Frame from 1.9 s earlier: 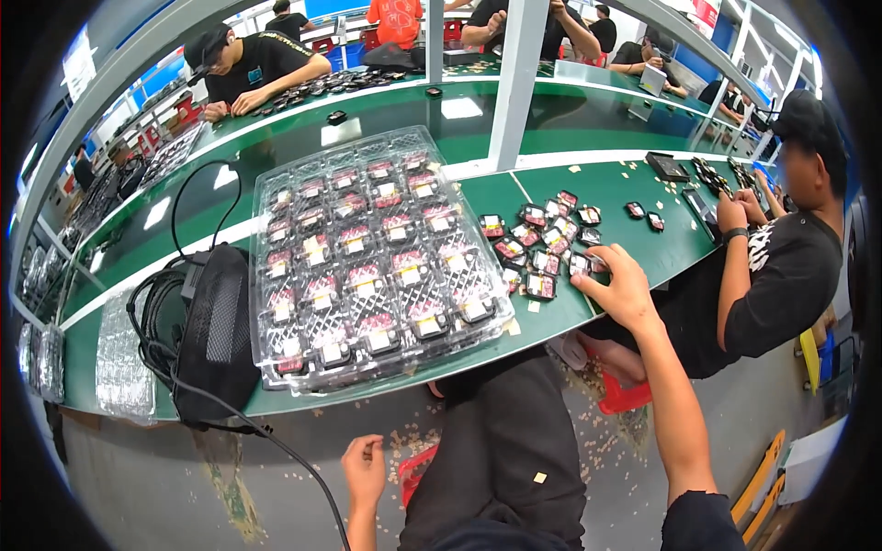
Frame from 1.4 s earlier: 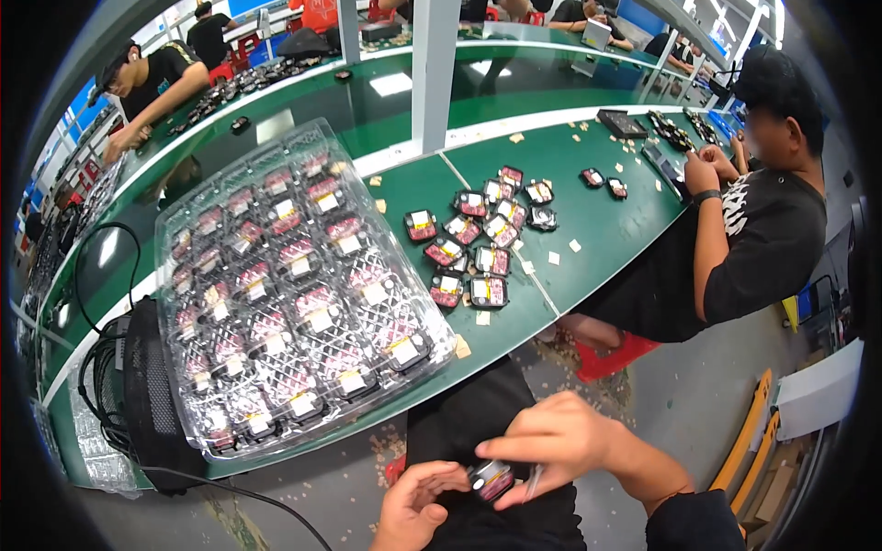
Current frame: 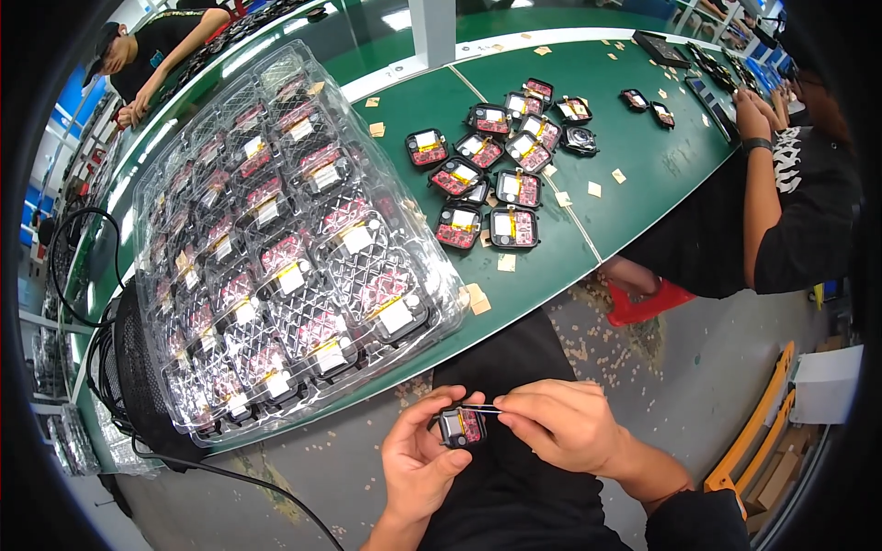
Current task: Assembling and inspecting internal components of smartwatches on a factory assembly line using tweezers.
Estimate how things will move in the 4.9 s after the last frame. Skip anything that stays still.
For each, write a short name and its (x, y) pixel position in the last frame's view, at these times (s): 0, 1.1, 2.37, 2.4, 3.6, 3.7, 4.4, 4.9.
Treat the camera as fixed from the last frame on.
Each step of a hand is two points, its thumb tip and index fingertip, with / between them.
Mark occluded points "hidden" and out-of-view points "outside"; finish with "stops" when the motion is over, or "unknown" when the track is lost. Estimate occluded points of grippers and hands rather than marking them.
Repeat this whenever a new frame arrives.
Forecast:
metal tweezers: (485, 409) (477, 403) (477, 408) (476, 408) (473, 405) (474, 405) (477, 411) (508, 318)
open black smartwatch case: (462, 427) (455, 420) (456, 421) (457, 421) (457, 418) (459, 418) (462, 424) (393, 497)
left hand: (467, 460)/(444, 395) (453, 441)/(437, 391) (463, 442)/(443, 393) (462, 441)/(443, 393) (460, 436)/(441, 391) (461, 437)/(444, 392) (468, 447)/(444, 397) (463, 541)/(372, 524)
right hand: (502, 417)/(505, 403) (507, 414)/(499, 405) (496, 414)/(498, 404) (496, 414)/(498, 404) (493, 410)/(492, 403) (493, 411)/(493, 403) (495, 417)/(496, 410) (543, 300)/(552, 282)

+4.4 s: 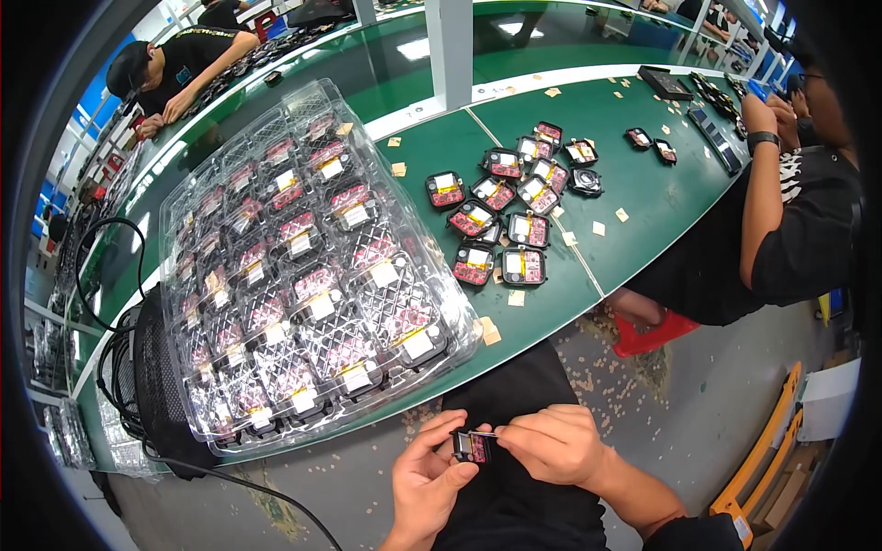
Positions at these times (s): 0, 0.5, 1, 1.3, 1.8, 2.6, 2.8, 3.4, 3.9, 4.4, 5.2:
metal tweezers: (487, 434) (518, 348) (546, 247) (545, 265) (536, 266) (535, 265) (534, 265) (515, 271) (526, 290) (537, 309) (558, 450)
open black smartwatch case: (471, 446) (406, 532) (399, 286) (406, 279) (399, 289) (407, 283) (411, 280) (409, 280) (385, 306) (393, 318) (393, 318)
open black smartwatch case: (522, 267) (522, 267) (522, 267) (521, 266) (518, 268) (516, 268) (515, 268) (515, 265) (533, 282) (540, 288) (490, 447)
left hand: (476, 467)/(455, 420) (472, 545)/(395, 522) (434, 338)/(411, 306) (440, 344)/(423, 296) (425, 332)/(407, 300) (413, 311)/(401, 287) (411, 311)/(408, 284) (414, 334)/(414, 291) (397, 361)/(400, 315) (517, 469)/(535, 457) (489, 503)/(454, 408)
right hand: (503, 440)/(504, 433) (550, 331)/(559, 315) (538, 249)/(541, 239) (533, 270)/(538, 253) (526, 272)/(531, 256) (524, 273)/(530, 258) (523, 274)/(529, 261) (520, 281)/(528, 265) (538, 305)/(539, 285) (525, 314)/(540, 263) (496, 472)/(495, 398)

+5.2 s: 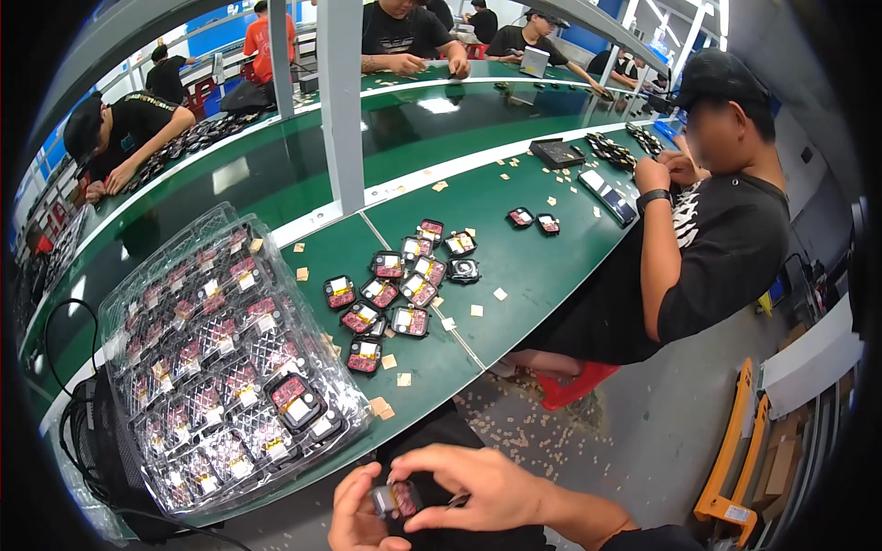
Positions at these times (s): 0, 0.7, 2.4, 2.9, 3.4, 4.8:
metal tweezers: (459, 499) (397, 479) (408, 486) (409, 501) (381, 364) (454, 529)
open black smartwatch case: (395, 500) (356, 503) (385, 500) (384, 523) (256, 455) (261, 419)
open black smartwatch case: (364, 354) (364, 354) (364, 354) (364, 354) (371, 352) (389, 517)
left hand: (404, 545)/(365, 473) (361, 524)/(343, 470) (391, 522)/(373, 471) outside/(369, 500) (301, 469)/(265, 477) (381, 546)/(392, 483)
right hand: (410, 522)/(392, 461) (422, 503)/(388, 460) (436, 486)/(423, 476) (431, 485)/(418, 475) (381, 376)/(385, 355) (414, 543)/(406, 488)

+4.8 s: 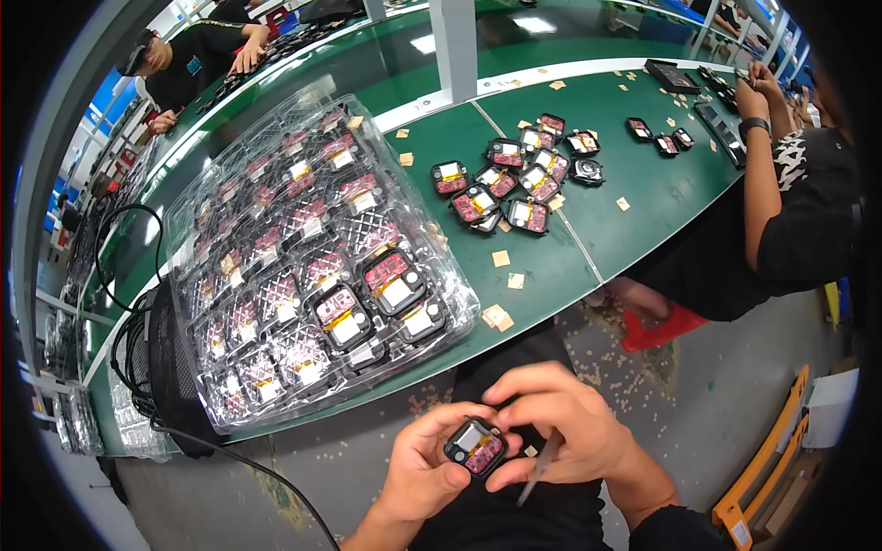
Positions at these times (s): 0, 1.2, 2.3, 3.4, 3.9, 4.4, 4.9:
metal tweezers: (539, 468) (473, 417) (471, 414) stops
open black smartwatch case: (475, 446) (451, 437) stops
left hand: (454, 479)/(480, 403) (473, 470)/(442, 409) (469, 462)/(439, 403) (471, 458)/(439, 402) stops
right hand: (489, 479)/(500, 412) (495, 422)/(488, 411) stops

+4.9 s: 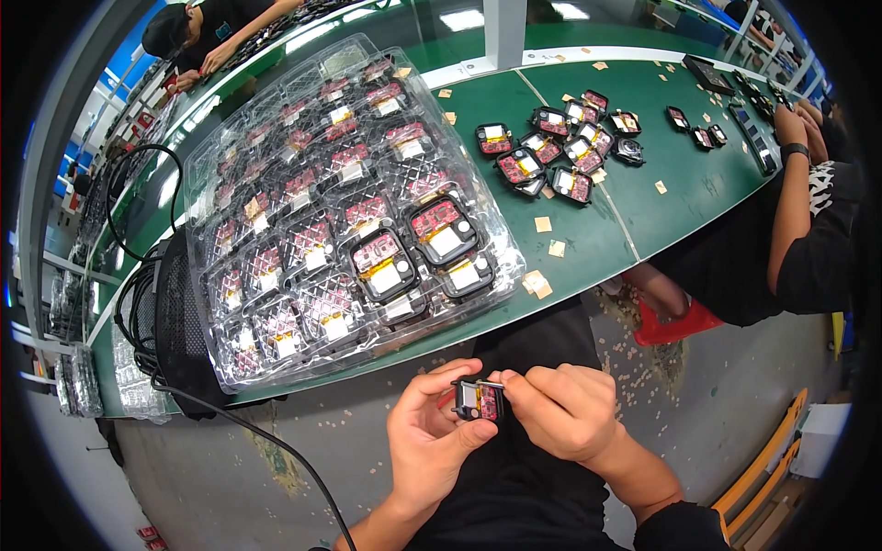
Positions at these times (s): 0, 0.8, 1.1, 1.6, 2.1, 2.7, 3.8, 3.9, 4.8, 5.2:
metal tweezers: (492, 384) (550, 201) (550, 202) (537, 212) (539, 214) (545, 236) (548, 237) (551, 237) (509, 398) (488, 388)
open black smartwatch case: (480, 401) (307, 397) (321, 318) (330, 298) (322, 297) (317, 274) (333, 307) (336, 305) (327, 306) (327, 306)
open black smartwatch case: (518, 165) (518, 165) (518, 165) (525, 171) (526, 178) (548, 203) (549, 205) (553, 205) (467, 409) (470, 402)
left hand: (497, 429)/(464, 371) (386, 427)/(262, 367) (357, 323)/(307, 312) (337, 330)/(326, 320) (367, 341)/(340, 318) (345, 329)/(339, 300) (351, 355)/(349, 328) (352, 355)/(350, 327) (444, 439)/(443, 370) (462, 433)/(439, 370)
right hand: (516, 390)/(512, 379) (543, 205)/(553, 180) (546, 211)/(554, 190) (537, 222)/(542, 187) (535, 224)/(545, 194) (545, 240)/(556, 211) (544, 234)/(556, 203) (545, 234)/(557, 202) (501, 425)/(503, 377) (513, 400)/(512, 380)

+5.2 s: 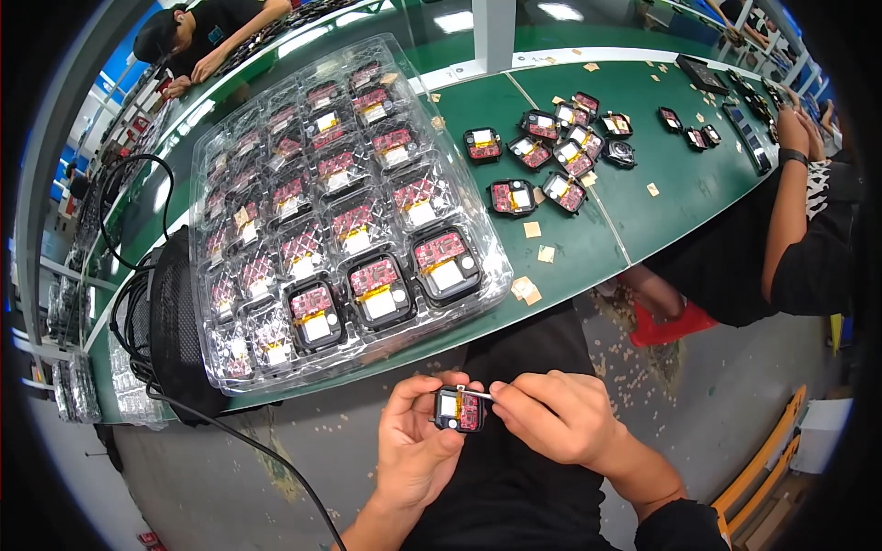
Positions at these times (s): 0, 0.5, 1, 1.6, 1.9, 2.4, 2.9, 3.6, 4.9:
metal tweezers: (480, 394) (481, 396) (479, 393) (477, 392) (477, 395) (477, 395) (475, 399) (529, 207) (528, 214)
open black smartwatch case: (459, 409) (458, 412) (462, 410) (455, 407) (457, 408) (458, 409) (456, 413) (264, 373) (275, 326)
left hand: (453, 439)/(430, 377) (460, 448)/(435, 382) (471, 441)/(435, 384) (459, 433)/(431, 380) (464, 436)/(432, 382) (462, 436)/(433, 385) (468, 443)/(431, 386) (322, 378)/(235, 378) (277, 352)/(248, 307)
right hand: (505, 406)/(503, 386) (502, 403)/(503, 388) (497, 401)/(497, 387) (497, 400)/(499, 382) (497, 401)/(501, 386) (497, 400)/(499, 391) (494, 407)/(495, 395) (529, 214)/(530, 196) (517, 232)/(537, 210)

